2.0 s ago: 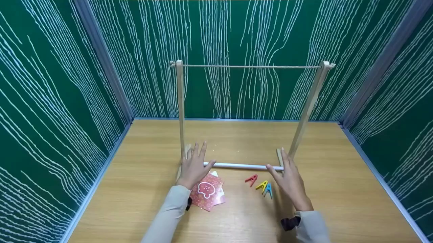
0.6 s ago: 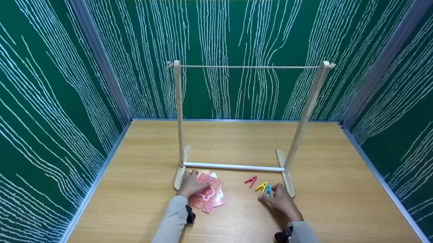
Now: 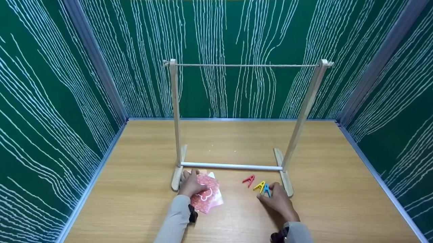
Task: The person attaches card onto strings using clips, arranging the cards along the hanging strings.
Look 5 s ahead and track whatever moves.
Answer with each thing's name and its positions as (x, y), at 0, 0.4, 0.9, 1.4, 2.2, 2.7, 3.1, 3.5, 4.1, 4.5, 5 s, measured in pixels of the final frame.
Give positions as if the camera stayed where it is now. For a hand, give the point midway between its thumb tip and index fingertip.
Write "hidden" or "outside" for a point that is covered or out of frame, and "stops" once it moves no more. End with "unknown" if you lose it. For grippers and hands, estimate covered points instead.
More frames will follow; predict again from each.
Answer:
red card with bear drawing: (205, 192) (205, 193) (205, 192) (205, 192) (204, 192) (204, 192) (203, 191) (202, 188) (210, 178) (221, 169) (232, 159)
blue clothespin: (267, 190) (267, 188) (267, 189) (267, 190) (267, 189) (268, 189) (270, 186) (270, 181) (272, 170) (275, 169) (277, 156)
left hand: (212, 180) (213, 180) (213, 181) (212, 181) (212, 182) (212, 181) (211, 179) (206, 172) (212, 163) (222, 156) (230, 148)
right hand: (274, 190) (274, 190) (275, 192) (276, 192) (277, 193) (277, 192) (279, 188) (281, 181) (285, 167) (286, 161) (288, 150)

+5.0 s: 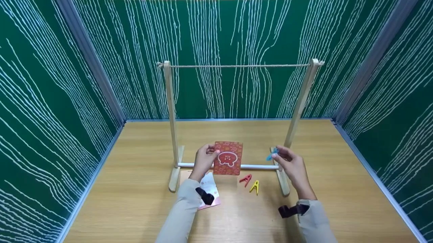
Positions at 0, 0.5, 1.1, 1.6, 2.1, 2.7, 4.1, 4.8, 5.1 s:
red card with bear drawing: (228, 159) (238, 147) (246, 136) (254, 121) (263, 110) (270, 98) (275, 89) stops
blue clothespin: (273, 155) (274, 144) (277, 126) (282, 108) (286, 91) (292, 73) (291, 62) (289, 65) (288, 67)
left hand: (227, 148) (237, 137) (244, 125) (251, 110) (260, 99) (266, 87) (272, 78) stops
right hand: (283, 149) (286, 139) (291, 122) (297, 104) (302, 87) (309, 70) (306, 52) (301, 53) (299, 55)

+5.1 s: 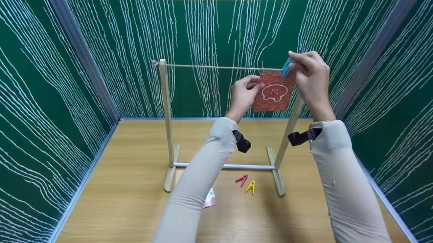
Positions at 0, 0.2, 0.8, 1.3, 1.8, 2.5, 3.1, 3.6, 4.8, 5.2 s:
left hand: (273, 80) (271, 80) (270, 81) (266, 78) (257, 82) (236, 97) (221, 118) (211, 138) (199, 170) (199, 173)
right hand: (299, 56) (298, 57) (297, 58) (298, 56) (303, 56) (302, 75) (287, 108) (278, 136) (266, 172) (264, 181)

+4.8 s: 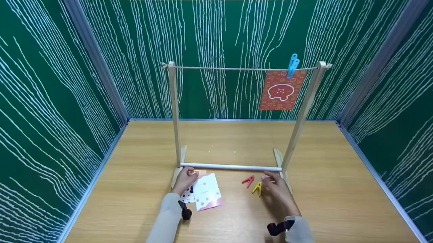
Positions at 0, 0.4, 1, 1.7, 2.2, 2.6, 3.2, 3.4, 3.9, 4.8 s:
left hand: (205, 170) (205, 173) (207, 179) (208, 181) (208, 181) (209, 182) (207, 182) (207, 182) stops
right hand: (272, 174) (270, 183) (265, 188) (265, 189) (264, 189) (264, 189) (265, 189) stops

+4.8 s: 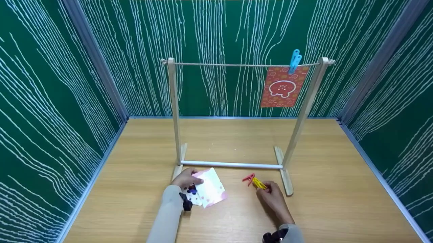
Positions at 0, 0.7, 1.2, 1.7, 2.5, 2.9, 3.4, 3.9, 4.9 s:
white and pink card: (209, 187) (210, 185) (209, 183) (211, 170) (223, 142) (229, 131) (235, 118) (238, 106) (244, 97)
yellow clothespin: (259, 184) (260, 183) (262, 182) (262, 173) (259, 130) (259, 109) (261, 85) (263, 69) (260, 61)
left hand: (210, 177) (209, 174) (209, 169) (213, 158) (226, 131) (233, 119) (238, 104) (242, 92) (248, 82)
right hand: (268, 186) (271, 182) (273, 176) (272, 165) (268, 125) (269, 104) (273, 80) (276, 64) (273, 54)

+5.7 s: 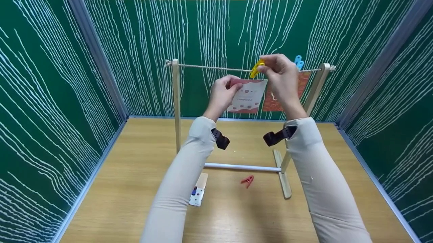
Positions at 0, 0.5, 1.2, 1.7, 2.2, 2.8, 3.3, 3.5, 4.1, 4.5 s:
left hand: (251, 82) (252, 82) (253, 82) (252, 80) (249, 79) (245, 77) (238, 87) (237, 90) (226, 115) (219, 137)
right hand: (269, 60) (266, 64) (264, 67) (262, 66) (263, 64) (265, 62) (272, 66) (273, 70) (272, 102) (269, 122)

